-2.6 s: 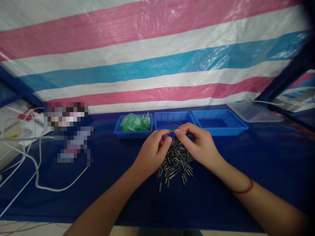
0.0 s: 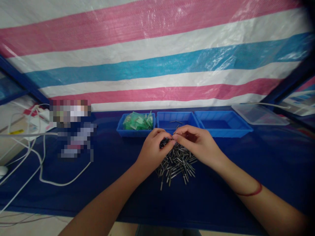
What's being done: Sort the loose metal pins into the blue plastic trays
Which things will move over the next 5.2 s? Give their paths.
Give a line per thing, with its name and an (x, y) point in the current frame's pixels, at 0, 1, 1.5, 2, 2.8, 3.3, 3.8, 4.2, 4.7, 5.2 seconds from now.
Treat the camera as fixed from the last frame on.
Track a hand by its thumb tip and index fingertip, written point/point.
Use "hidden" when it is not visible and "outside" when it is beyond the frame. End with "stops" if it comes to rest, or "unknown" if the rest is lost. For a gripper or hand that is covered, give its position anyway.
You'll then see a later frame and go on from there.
left hand: (174, 142)/(173, 141) (179, 162)/(179, 158) (181, 163)/(180, 162) (180, 163)/(179, 161) (170, 138)/(172, 138) (170, 140)/(170, 139) (172, 139)/(170, 135) (177, 168)/(175, 168) (177, 167)/(173, 165) (179, 164)/(176, 166)
right hand: (174, 138)/(174, 138) (186, 124)/(185, 123) (184, 129)/(180, 127) (182, 132)/(177, 130) (174, 137)/(173, 137) (175, 137)/(173, 137) (179, 133)/(175, 135) (187, 124)/(185, 124) (184, 129)/(181, 131) (182, 131)/(179, 134)

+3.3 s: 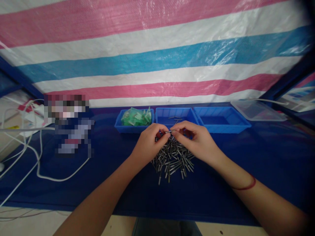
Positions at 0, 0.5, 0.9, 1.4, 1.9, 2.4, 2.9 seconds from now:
thin metal pin: (169, 132) (172, 124) hidden hidden hidden hidden hidden
left hand: (168, 136)/(168, 135) (171, 135)/(168, 130) (174, 163)/(172, 163) (175, 163)/(171, 160) (177, 159)/(174, 161) (174, 142)/(172, 142) (168, 134)/(170, 128)
right hand: (174, 133)/(171, 133) (177, 129)/(173, 130) (185, 120)/(184, 120) (182, 125)/(179, 126) (181, 127)/(178, 130) (178, 128)/(177, 134) (170, 133)/(171, 141)

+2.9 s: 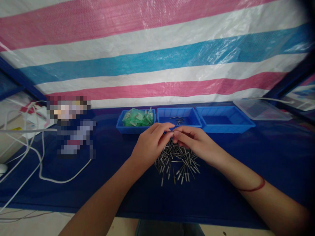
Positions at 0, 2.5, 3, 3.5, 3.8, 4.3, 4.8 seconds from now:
left hand: (171, 134)/(173, 128) (173, 143)/(175, 137) (174, 146)/(176, 143) (170, 141)/(174, 138) (167, 138)/(171, 136) (168, 140)/(172, 138) (169, 141)/(172, 139)

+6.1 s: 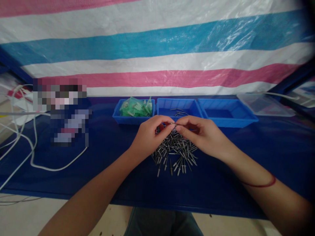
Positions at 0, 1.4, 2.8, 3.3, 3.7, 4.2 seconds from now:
left hand: (173, 128)/(173, 125) (176, 142)/(176, 143) (180, 136)/(177, 138) (174, 128)/(171, 128) (177, 139)/(177, 140) (189, 151)/(186, 152)
right hand: (177, 129)/(175, 132) (188, 150)/(199, 153) (180, 130)/(178, 130) (182, 127)/(179, 130) (196, 109)/(196, 112) (193, 114)/(190, 116)

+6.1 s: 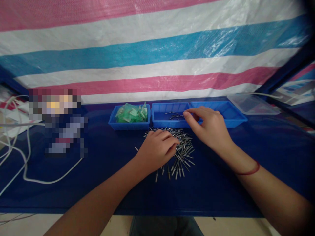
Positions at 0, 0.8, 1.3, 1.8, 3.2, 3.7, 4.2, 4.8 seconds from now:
left hand: (176, 146)/(178, 146) (184, 151)/(179, 154) (184, 145)/(180, 146) (171, 129)/(172, 129) (184, 149)/(183, 150) (187, 156)/(182, 154) (185, 154)/(180, 154) (170, 129)/(170, 131)
right hand: (186, 115)/(185, 116) (181, 121)/(177, 121) (182, 122)/(177, 122) (174, 128)/(173, 129) (184, 115)/(184, 115) (182, 119)/(179, 119) (180, 122)/(176, 122) (173, 129)/(177, 138)

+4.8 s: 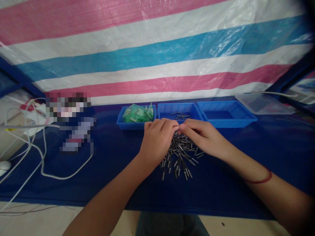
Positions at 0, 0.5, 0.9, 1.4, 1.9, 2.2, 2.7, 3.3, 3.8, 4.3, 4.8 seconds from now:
thin metal pin: (179, 125) (178, 125) (178, 124) (183, 114) hidden hidden hidden hidden hidden hidden hidden
thin metal pin: hidden hidden hidden hidden hidden hidden (177, 125) (176, 124) (183, 111) hidden hidden
left hand: (177, 129)/(177, 130) (178, 129)/(176, 127) (175, 128)/(176, 125) (176, 131)/(176, 121) (195, 151)/(189, 150) (187, 137)/(186, 138) (177, 129)/(177, 129) (175, 128)/(174, 128) (180, 133)/(181, 130) (190, 150)/(195, 150) (200, 158)/(197, 157)
right hand: (181, 128)/(184, 137) (179, 128)/(178, 134) (180, 127)/(178, 129) (187, 119)/(185, 115) (189, 116)/(187, 109) (196, 118)/(188, 117) (180, 126)/(179, 129) (182, 126)/(178, 125) (188, 117)/(184, 118) (190, 114)/(191, 118) (192, 116)/(189, 120)

